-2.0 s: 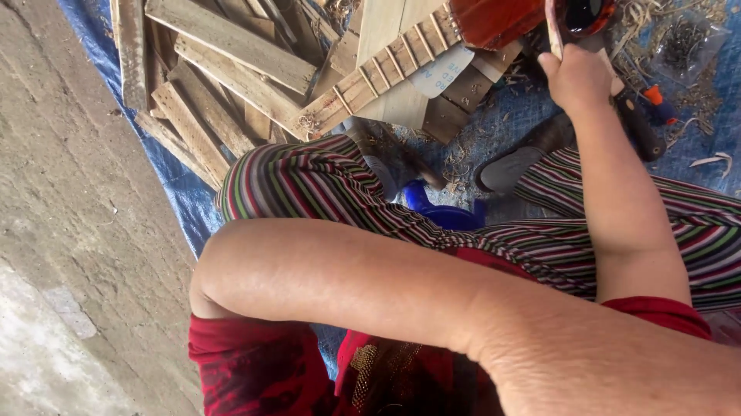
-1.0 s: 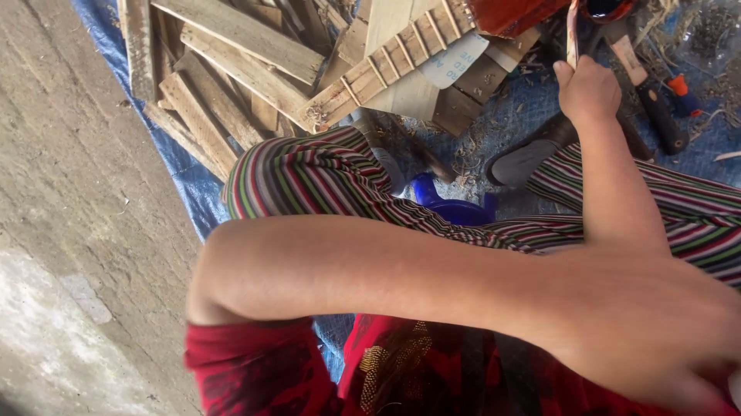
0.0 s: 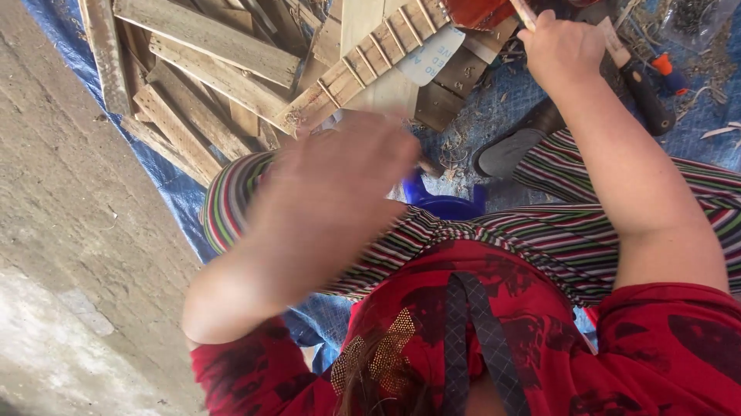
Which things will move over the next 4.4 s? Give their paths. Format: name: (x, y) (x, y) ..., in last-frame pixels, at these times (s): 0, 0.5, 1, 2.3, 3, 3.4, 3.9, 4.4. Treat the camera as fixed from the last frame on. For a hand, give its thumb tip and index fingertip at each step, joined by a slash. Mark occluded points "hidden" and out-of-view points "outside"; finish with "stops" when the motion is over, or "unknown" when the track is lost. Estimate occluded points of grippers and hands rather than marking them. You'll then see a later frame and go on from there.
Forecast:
wooden-handled paintbrush: (523, 12) (518, 15) (539, 18) (596, 33) (572, 29) (607, 10) (481, 14) (480, 6)
wooden guitar model with red body: (384, 49) (384, 49) (390, 47) (391, 30) (366, 36) stops
left hand: (379, 172)/(383, 139) (284, 162)/(256, 106) (320, 152)/(284, 106) (298, 116)/(284, 109) (195, 113)/(137, 46) (364, 184)/(366, 139) (371, 189)/(371, 175) (363, 191)/(365, 174)
right hand: (526, 28)/(553, 30) (525, 34)/(550, 31) (542, 33)/(570, 33) (594, 49)/(603, 26) (569, 49)/(580, 52) (594, 34)/(572, 48) (485, 43)/(500, 47) (487, 27)/(509, 29)

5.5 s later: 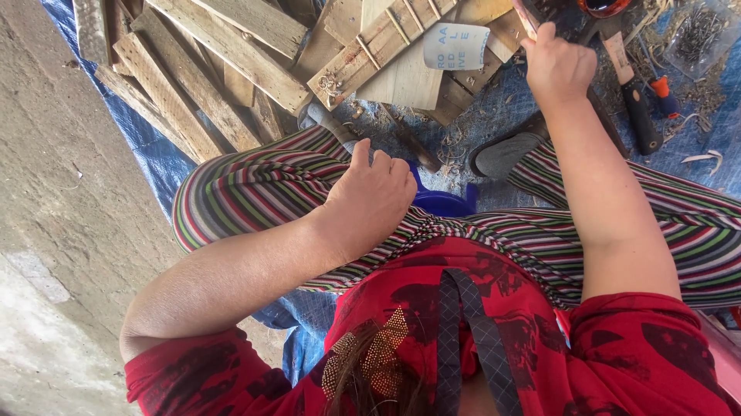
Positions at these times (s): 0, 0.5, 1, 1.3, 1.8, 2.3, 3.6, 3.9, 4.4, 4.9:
wooden-handled paintbrush: (524, 17) (525, 16) (528, 16) (523, 10) (532, 26) (504, 13) (619, 28) (605, 51) (594, 55) (597, 49)
right hand: (527, 38)/(550, 41) (527, 31)/(550, 34) (528, 31)/(553, 34) (522, 18)/(548, 13) (534, 49)/(561, 54) (507, 31)/(533, 37) (602, 39)/(618, 48) (600, 69)/(611, 57) (582, 73)/(599, 81) (591, 66)/(599, 73)

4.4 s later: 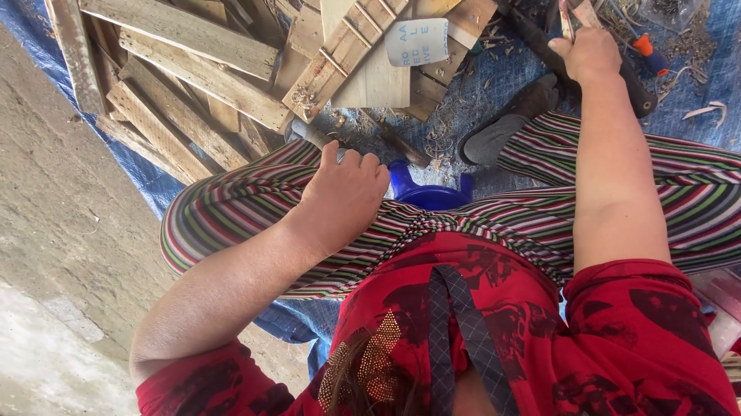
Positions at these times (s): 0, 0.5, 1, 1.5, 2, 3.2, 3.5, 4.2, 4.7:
wooden-handled paintbrush: (566, 21) (568, 15) (524, 3) (482, 8) (474, 11) (483, 9) outside outside (487, 8)
right hand: (557, 41)/(576, 47) (564, 32)/(574, 38) (518, 32)/(516, 40) (488, 30)/(514, 28) (484, 29)/(509, 27) (489, 27)/(517, 25) outside (481, 3)/outside (493, 27)/(519, 25)

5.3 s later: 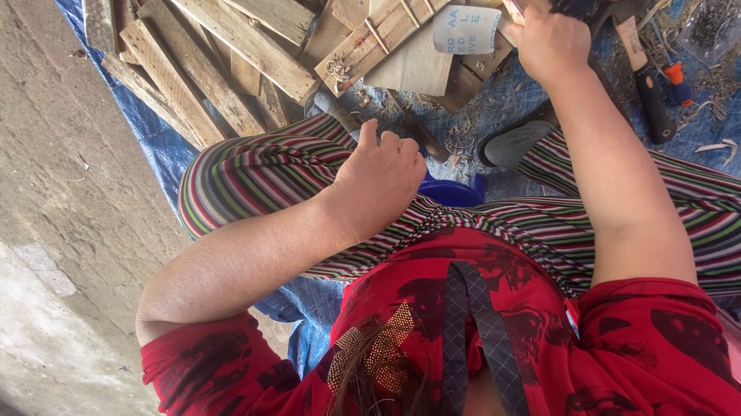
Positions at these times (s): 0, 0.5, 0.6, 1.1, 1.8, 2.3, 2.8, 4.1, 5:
wooden-handled paintbrush: (513, 10) (517, 19) (514, 14) (516, 22) (510, 29) (500, 21) (507, 12) (510, 30) (601, 13)
wooden guitar model with red body: (406, 12) (406, 12) (406, 12) (406, 12) (406, 12) (406, 12) (406, 12) (406, 12) (390, 14)
left hand: (398, 179)/(402, 159) (398, 178)/(401, 161) (397, 178)/(401, 161) (398, 179)/(404, 160) (400, 179)/(405, 159) (400, 177)/(403, 160) (401, 177)/(404, 160) (400, 175)/(402, 158) (370, 44)/(359, 9)
right hand: (514, 23)/(537, 20) (521, 36)/(547, 36) (515, 27)/(542, 25) (522, 44)/(548, 47) (519, 53)/(543, 52) (507, 42)/(527, 38) (508, 26)/(540, 20) (513, 56)/(537, 57) (606, 19)/(582, 33)

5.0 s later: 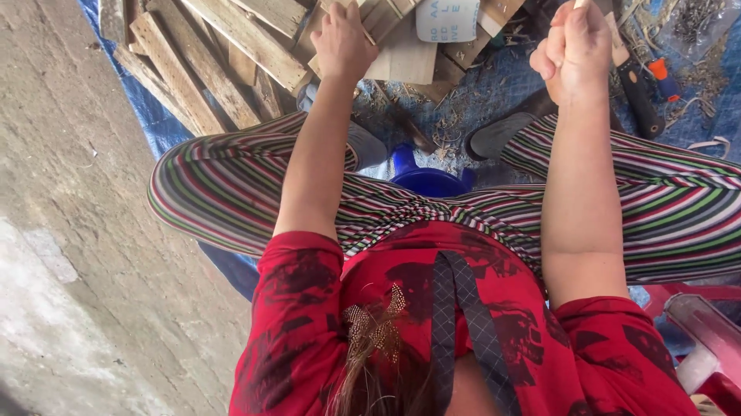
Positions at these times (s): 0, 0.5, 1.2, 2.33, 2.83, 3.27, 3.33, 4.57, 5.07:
wooden-handled paintbrush: (580, 5) (584, 20) (588, 33) (518, 26) (496, 22) (485, 25) (481, 28) (512, 17) (511, 14)
wooden guitar model with red body: (380, 14) (420, 18) (422, 27) stops
sandpaper piece with blue lettering: (447, 20) (447, 20) (481, 30) hidden hidden hidden hidden hidden hidden
left hand: (363, 44)/(351, 10) (414, 72)/(386, 51) (459, 51)/(458, 41) outside unknown
right hand: (584, 11)/(563, 26) outside/(578, 4) (575, 39)/(578, 52) (511, 51)/(508, 56) (495, 44)/(511, 45) (484, 51)/(500, 56) (482, 51)/(497, 53) (526, 27)/(547, 19) unknown

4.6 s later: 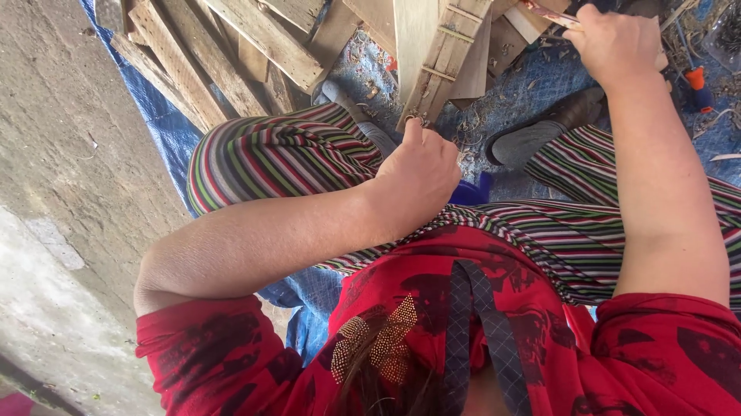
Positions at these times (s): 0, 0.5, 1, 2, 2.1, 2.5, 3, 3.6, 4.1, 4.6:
wooden-handled paintbrush: (556, 17) (556, 14) (557, 10) (564, 20) (568, 20) (549, 12) (544, 25) (563, 16) (564, 14) (652, 39)

